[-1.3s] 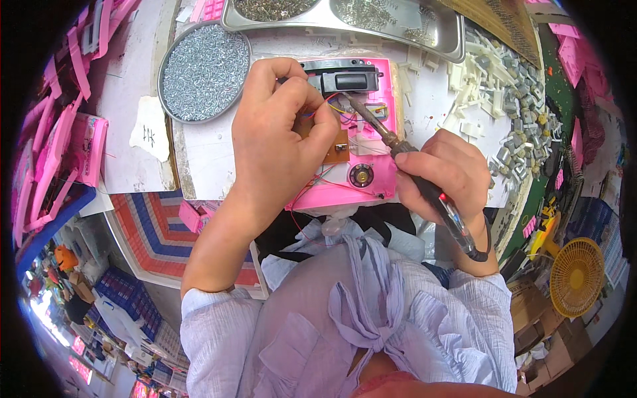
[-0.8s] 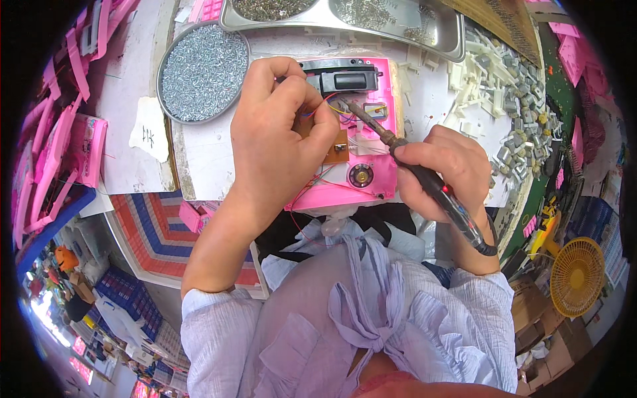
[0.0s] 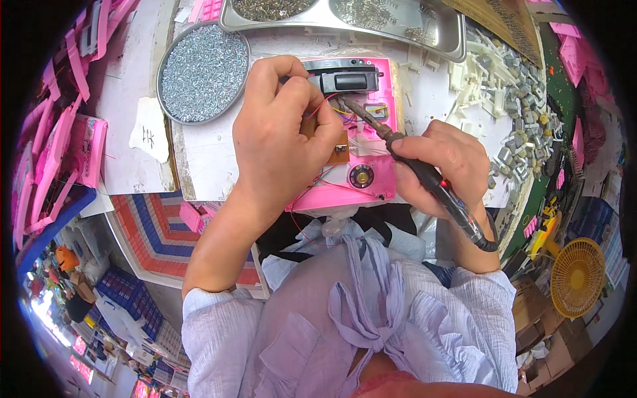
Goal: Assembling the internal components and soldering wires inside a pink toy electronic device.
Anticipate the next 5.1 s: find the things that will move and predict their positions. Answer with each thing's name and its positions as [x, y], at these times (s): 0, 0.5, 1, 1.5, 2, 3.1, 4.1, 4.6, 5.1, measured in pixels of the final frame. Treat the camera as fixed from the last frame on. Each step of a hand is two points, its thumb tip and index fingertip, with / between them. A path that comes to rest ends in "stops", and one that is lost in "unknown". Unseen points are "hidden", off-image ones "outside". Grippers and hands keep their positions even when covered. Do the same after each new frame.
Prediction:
black soldering iron: [416, 165] [422, 172] [435, 176] [470, 180] [403, 121] [442, 204] [463, 204] [451, 209] [445, 205]
thin red wire: [325, 99] [326, 99] [326, 100] [312, 106] stops
left hand: [321, 105]/[312, 104] [320, 107]/[314, 105] [321, 108]/[313, 102] [361, 147]/[372, 136] [357, 138]/[352, 132] [343, 163]/[351, 153] [344, 161]/[359, 151] [346, 165]/[352, 156] [340, 165]/[351, 155]
right hand: [398, 160]/[399, 143] [404, 167]/[409, 149] [417, 172]/[426, 154] [444, 179]/[464, 154] [376, 132]/[390, 86] [425, 205]/[427, 190] [450, 206]/[453, 186] [436, 210]/[438, 194] [429, 207]/[431, 191]

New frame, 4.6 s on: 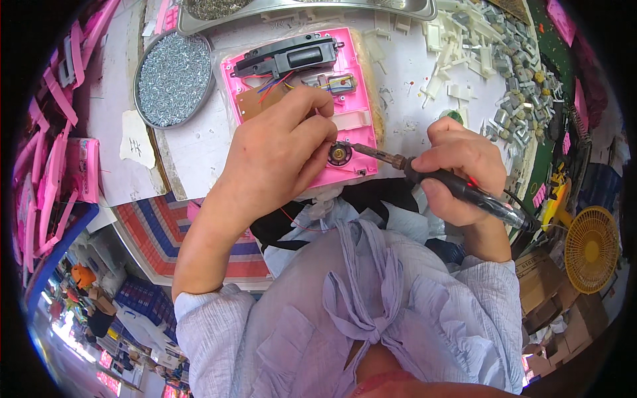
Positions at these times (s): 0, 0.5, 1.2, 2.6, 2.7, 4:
black soldering iron: [440, 178] [432, 175] [501, 181] hidden hidden hidden
brown circuit board: [259, 102] [259, 102] [259, 102] [276, 104] [276, 103] [321, 87]
left hand: [323, 144]/[326, 134] [317, 145]/[325, 133] [312, 145]/[318, 133] [304, 148]/[312, 134] [305, 149]/[313, 134] [313, 113]/[325, 90]
right hand: [424, 181]/[421, 163] [416, 179]/[413, 160] [509, 190]/[508, 163] [347, 162]/[359, 158] [348, 161]/[359, 158] [354, 82]/[372, 86]

